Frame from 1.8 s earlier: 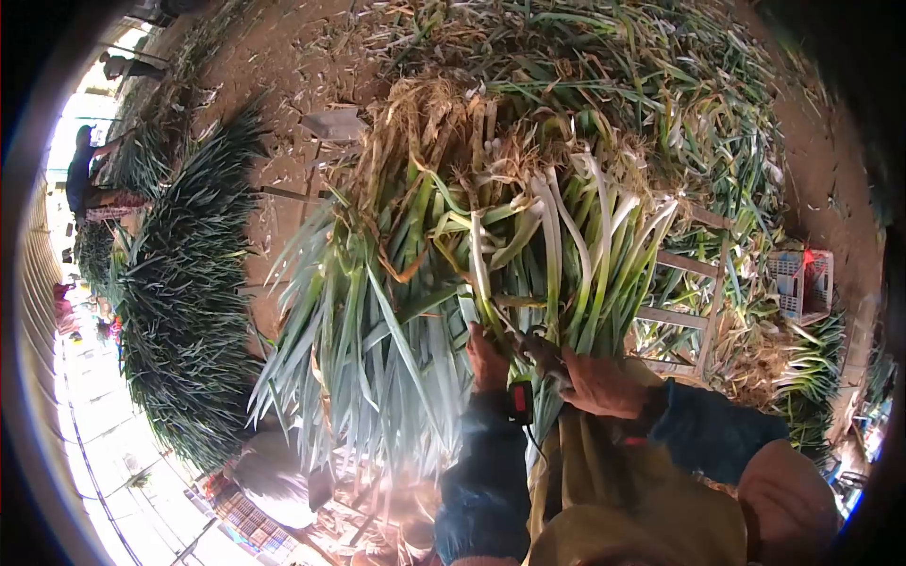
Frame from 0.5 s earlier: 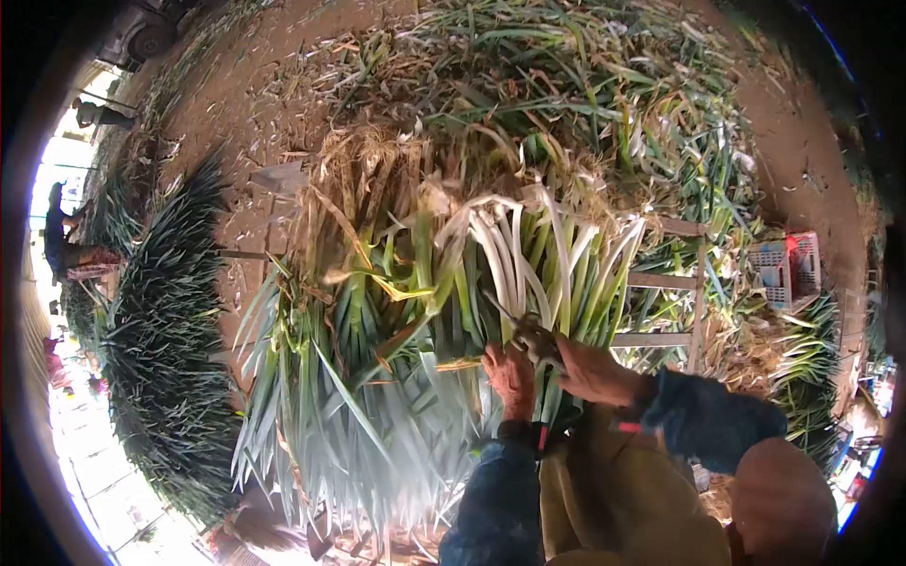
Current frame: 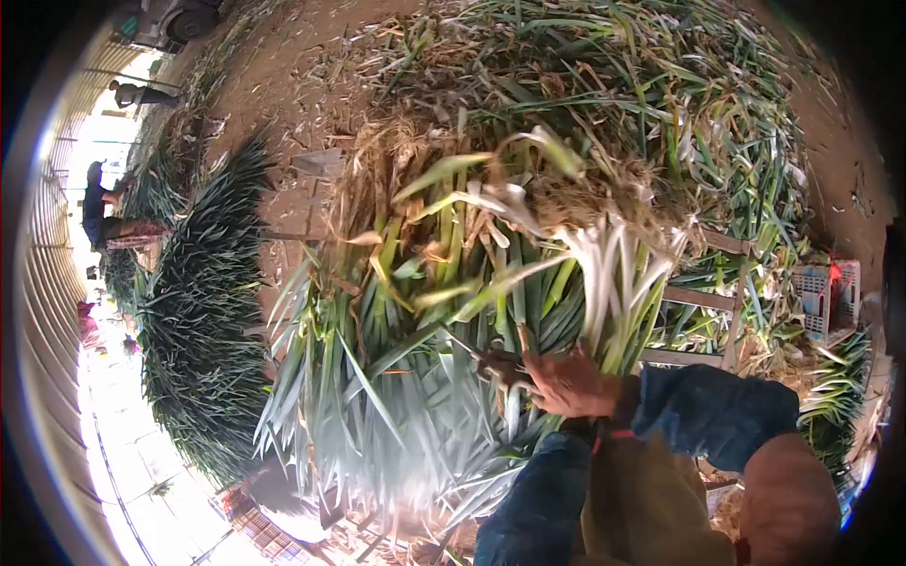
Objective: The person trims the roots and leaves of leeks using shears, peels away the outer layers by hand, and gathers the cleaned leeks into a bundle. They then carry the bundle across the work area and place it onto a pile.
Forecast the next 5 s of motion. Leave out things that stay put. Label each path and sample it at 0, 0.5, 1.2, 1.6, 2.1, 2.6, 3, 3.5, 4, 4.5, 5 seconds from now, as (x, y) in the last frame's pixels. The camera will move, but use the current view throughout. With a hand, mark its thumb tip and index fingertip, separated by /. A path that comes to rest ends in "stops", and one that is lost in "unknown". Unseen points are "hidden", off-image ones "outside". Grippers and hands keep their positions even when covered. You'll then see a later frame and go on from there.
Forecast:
metal shears: (494, 365) (607, 321) (509, 409) (524, 408) (558, 442) (551, 434) (513, 352) (463, 314) (477, 351) (571, 379) (595, 371)
bunch of unpeeled leeks: (347, 297) (341, 303) (447, 355) (420, 335) (427, 368) (427, 368) (427, 368) (427, 368) (427, 368) (427, 368) (407, 367)
curved leek: hidden hidden hidden hidden (488, 341) (489, 344) (487, 358) (495, 385) (494, 371) (549, 384) hidden
left hand: (593, 368)/(586, 347) (338, 339)/(293, 330) (484, 419)/(453, 398) (443, 373)/(428, 359) (509, 374)/(497, 374) (509, 374)/(491, 373) (509, 389)/(493, 394) (514, 426)/(515, 421) (514, 403)/(512, 399) (573, 380)/(558, 374) (448, 389)/(432, 385)
right hand: (539, 387)/(531, 345) (609, 370)/(614, 325) (539, 444)/(539, 403) (549, 450)/(556, 397) (579, 487)/(587, 444) (577, 482)/(585, 442) (536, 403)/(544, 357) (498, 360)/(502, 327) (511, 394)/(511, 356) (620, 379)/(616, 368) (609, 424)/(610, 383)

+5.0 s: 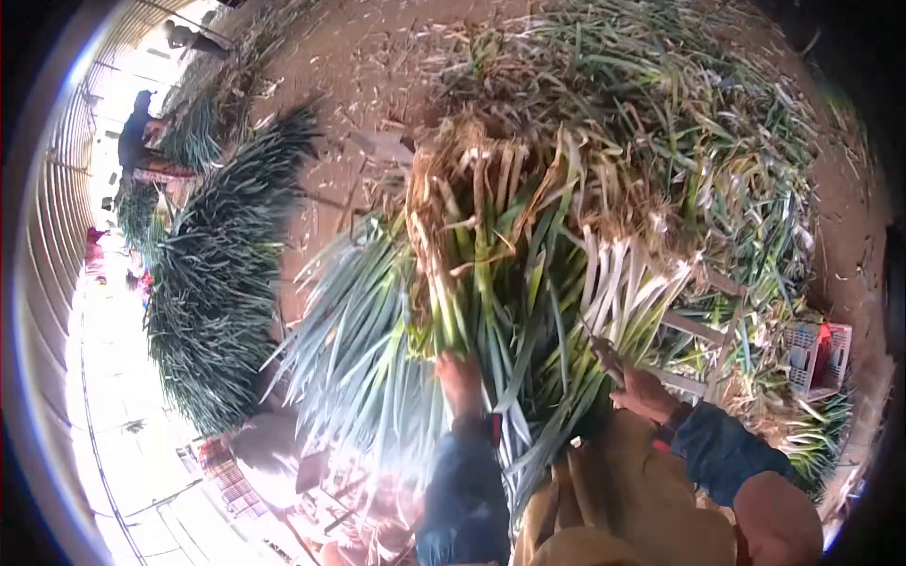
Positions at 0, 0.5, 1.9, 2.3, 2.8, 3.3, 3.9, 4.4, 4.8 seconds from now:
metal shears: (604, 352) (551, 391) (518, 328) (506, 341) (503, 369) (565, 350) (535, 361) (529, 335) (515, 310)
bunch of unpeeled leeks: (450, 325) (455, 307) stops
long thick leek: hidden (503, 358) (504, 373) (496, 380) (519, 347) (563, 329) hidden hidden hidden
straight slender leek: hidden hidden hidden hidden hidden (479, 297) (495, 321) (512, 370) (511, 372)
left hand: (472, 357)/(458, 352) (504, 383)/(506, 373) (514, 408)/(518, 403) (509, 412)/(515, 406) (537, 393)/(540, 388) (487, 324)/(486, 316) (504, 356)/(493, 350) (521, 420)/(522, 411) (523, 426)/(527, 416)
right hand: (610, 398)/(615, 365) (573, 443)/(571, 399) (532, 373)/(544, 334) (525, 379)/(536, 350) (532, 403)/(536, 361) (577, 395)/(588, 361) (552, 407)/(559, 374) (540, 375)/(553, 337) (526, 352)/(540, 322)

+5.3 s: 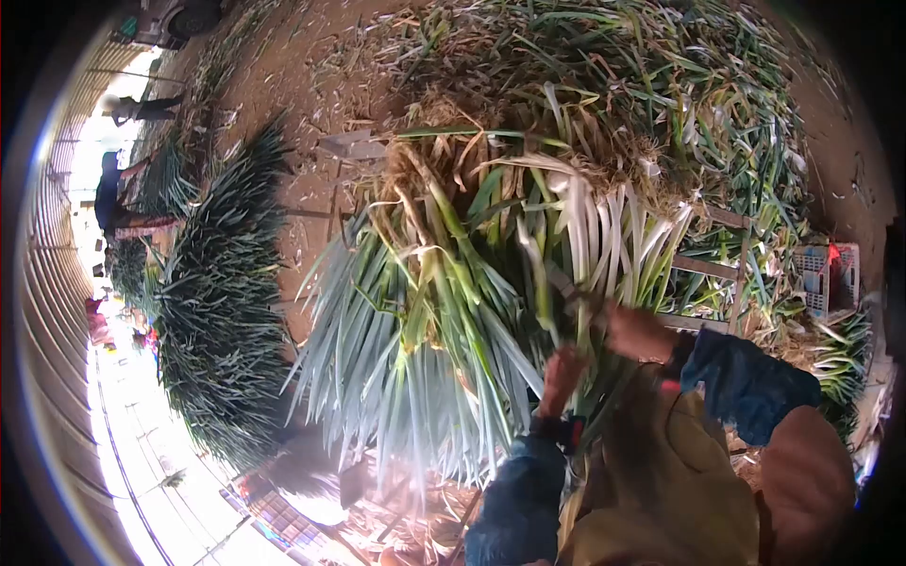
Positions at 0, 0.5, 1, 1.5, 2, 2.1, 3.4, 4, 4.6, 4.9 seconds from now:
metal shears: (578, 297) (578, 326) (572, 354) (601, 353) (572, 369) (556, 352) (584, 285) (551, 349) (534, 355) (505, 345)
straight slender leek: (582, 318) (555, 289) hidden hidden hidden hidden hidden hidden hidden hidden
pale green leek: hidden (452, 294) (520, 293) (532, 295) (510, 314) (511, 323) (534, 305) (555, 303) stops
thin withered leek: hidden hidden (430, 298) (430, 298) (430, 298) (430, 298) (430, 298) (451, 289) (468, 309) (477, 322)
left hand: (578, 356)/(569, 343) (461, 312)/(455, 311) (526, 335)/(533, 335) (538, 316)/(528, 316) (528, 346)/(526, 341) (529, 355)/(528, 347) (541, 345)/(538, 335) (489, 335)/(487, 335) (534, 356)/(528, 346) (542, 376)/(535, 363)
right hand: (609, 345)/(605, 307) (600, 367)/(596, 329) (604, 392)/(606, 355) (622, 397)/(622, 362) (594, 408)/(595, 362) (581, 389)/(582, 347) (604, 325)/(607, 284) (579, 394)/(575, 356) (566, 392)/(564, 348) (543, 373)/(534, 333)

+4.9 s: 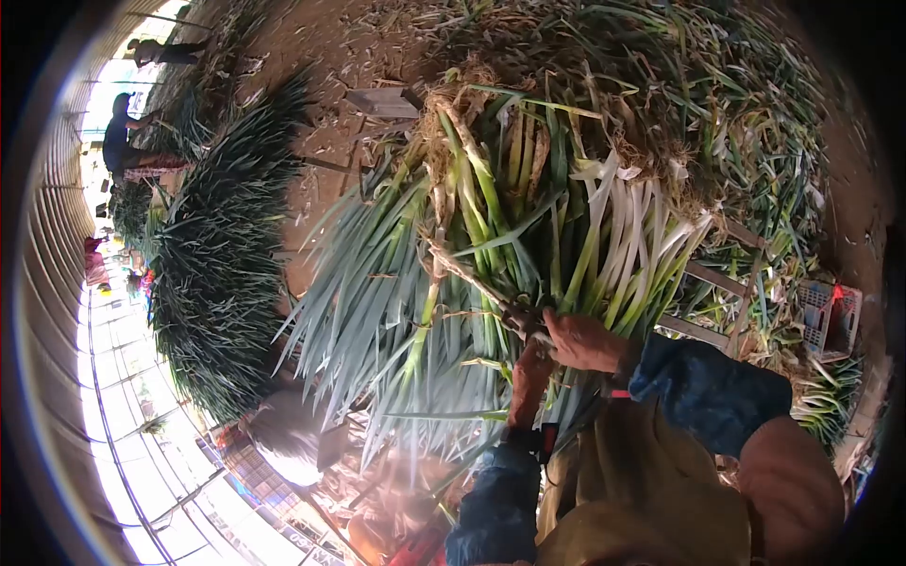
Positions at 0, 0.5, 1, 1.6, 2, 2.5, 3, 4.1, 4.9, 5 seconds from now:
metal shears: (521, 317) (604, 319) (552, 315) (573, 334) (529, 263) (603, 257) (591, 303) (590, 356) (587, 351) (587, 338)
thin withered leek: (488, 293) (685, 59) (663, 92) stops
leek with bushy roots: (478, 241) (478, 241) (492, 257) (529, 310) (531, 317) (580, 285) (564, 274) stops
leek with brown-streaked stem: (422, 333) (422, 333) (422, 333) (422, 333) (422, 333) (422, 333) (441, 305) (546, 307) stops
left hand: (548, 356)/(542, 342) (596, 188)/(579, 166) (507, 283)/(494, 285) (550, 352)/(540, 343) (548, 364)/(545, 356) (561, 309)/(548, 297) (450, 328)/(441, 323) (532, 320)/(535, 304) stops
right hand: (556, 351)/(552, 309) (613, 359)/(613, 323) (573, 367)/(578, 323) (593, 373)/(599, 330) (554, 306)/(558, 262) (615, 298)/(624, 265) (603, 346)/(609, 304) (604, 404)/(612, 363) (601, 392)/(610, 355) (601, 376)/(611, 338)

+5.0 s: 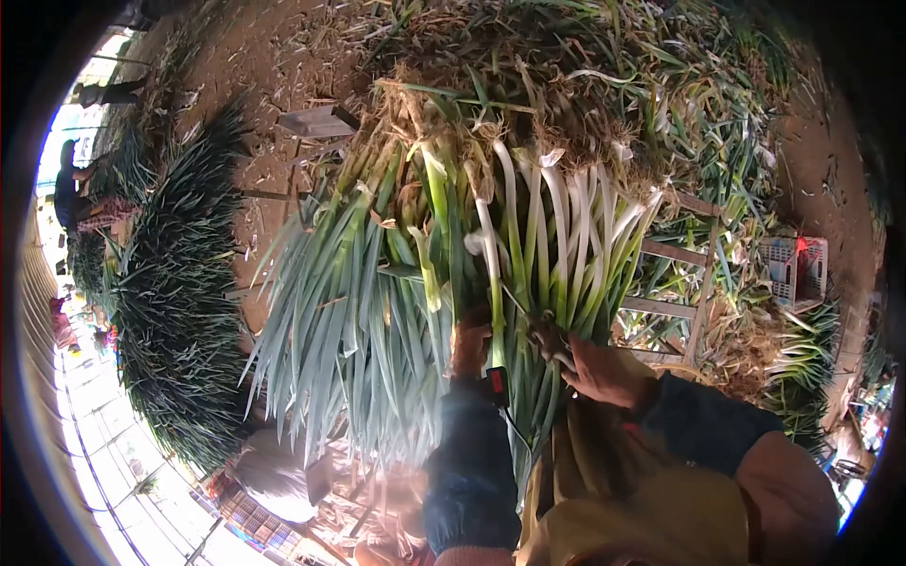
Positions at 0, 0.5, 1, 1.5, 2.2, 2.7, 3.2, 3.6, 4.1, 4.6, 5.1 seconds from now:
metal shears: (548, 340) (523, 234) (519, 219) (553, 194) (500, 267) (529, 292) (521, 304) (544, 314) (552, 318) (501, 264) (509, 270)
leek with brown-streaked stem: (497, 318) (501, 286) (506, 279) (530, 287) (527, 255) (527, 255) (527, 255) hidden hidden hidden hidden
thick yellow-green leek: (443, 229) (443, 229) (443, 229) (443, 229) (443, 229) (434, 225) (456, 241) (487, 291) (501, 310) (496, 324) (499, 324)
left hand: (490, 329)/(488, 305) (504, 315)/(503, 309) (510, 315)/(507, 308) (531, 319)/(526, 309) (449, 284)/(452, 286) (454, 244)/(431, 243) (470, 269)/(460, 268) (499, 357)/(491, 351) (528, 361)/(524, 359) stops
right hand: (569, 376)/(573, 337) (542, 276)/(551, 233) (537, 264)/(545, 221) (562, 239)/(576, 208) (523, 301)/(528, 264) (547, 337)/(554, 299) (547, 352)/(553, 327) (566, 358)/(564, 329) (573, 359)/(578, 322) (527, 301)/(534, 257) (531, 312)/(541, 268)

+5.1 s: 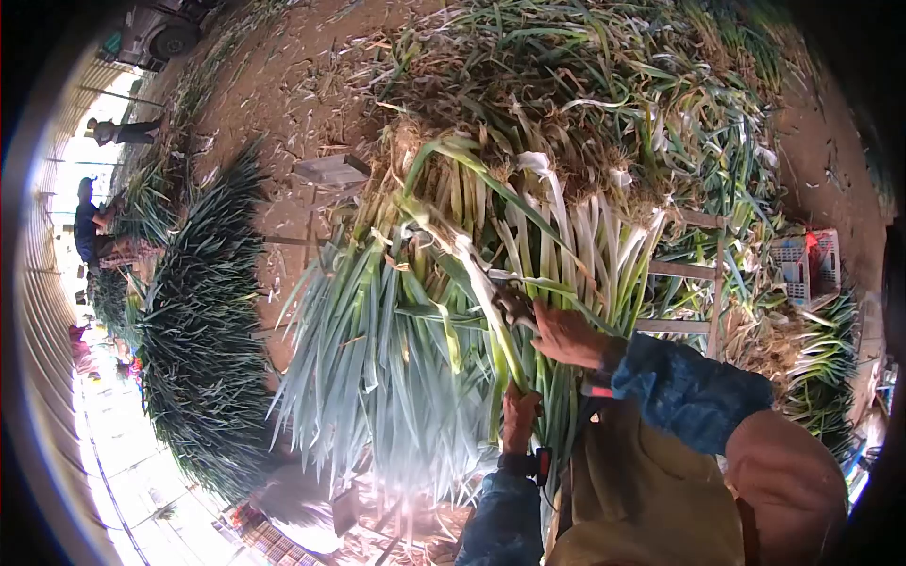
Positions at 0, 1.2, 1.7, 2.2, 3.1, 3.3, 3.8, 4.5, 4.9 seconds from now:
metal shears: (512, 306) (574, 306) (544, 334) (551, 329) (508, 365) (488, 338) (540, 377) (577, 369) (601, 402)
thick yellow-green leek: (510, 357) hidden hidden (594, 312) (594, 312) (594, 312) (594, 312) (594, 312) hidden
leek with tan skin: hidden hidden hidden (446, 319) (441, 312) (441, 309) (488, 328) (480, 331) (455, 317)
left hand: (534, 393)/(530, 385) (465, 338)/(423, 319) (522, 366)/(495, 356) (550, 445)/(525, 434) (453, 335)/(445, 328) (453, 325)/(445, 324) (505, 356)/(506, 358) (506, 366)/(503, 366) (659, 304)/(659, 292)
right hand: (535, 343)/(543, 302) (592, 340)/(596, 319) (561, 372)/(565, 335) (578, 368)/(579, 336) (534, 399)/(536, 365) (510, 375)/(512, 338) (564, 416)/(567, 379) (598, 407)/(587, 362) (614, 420)/(595, 387)

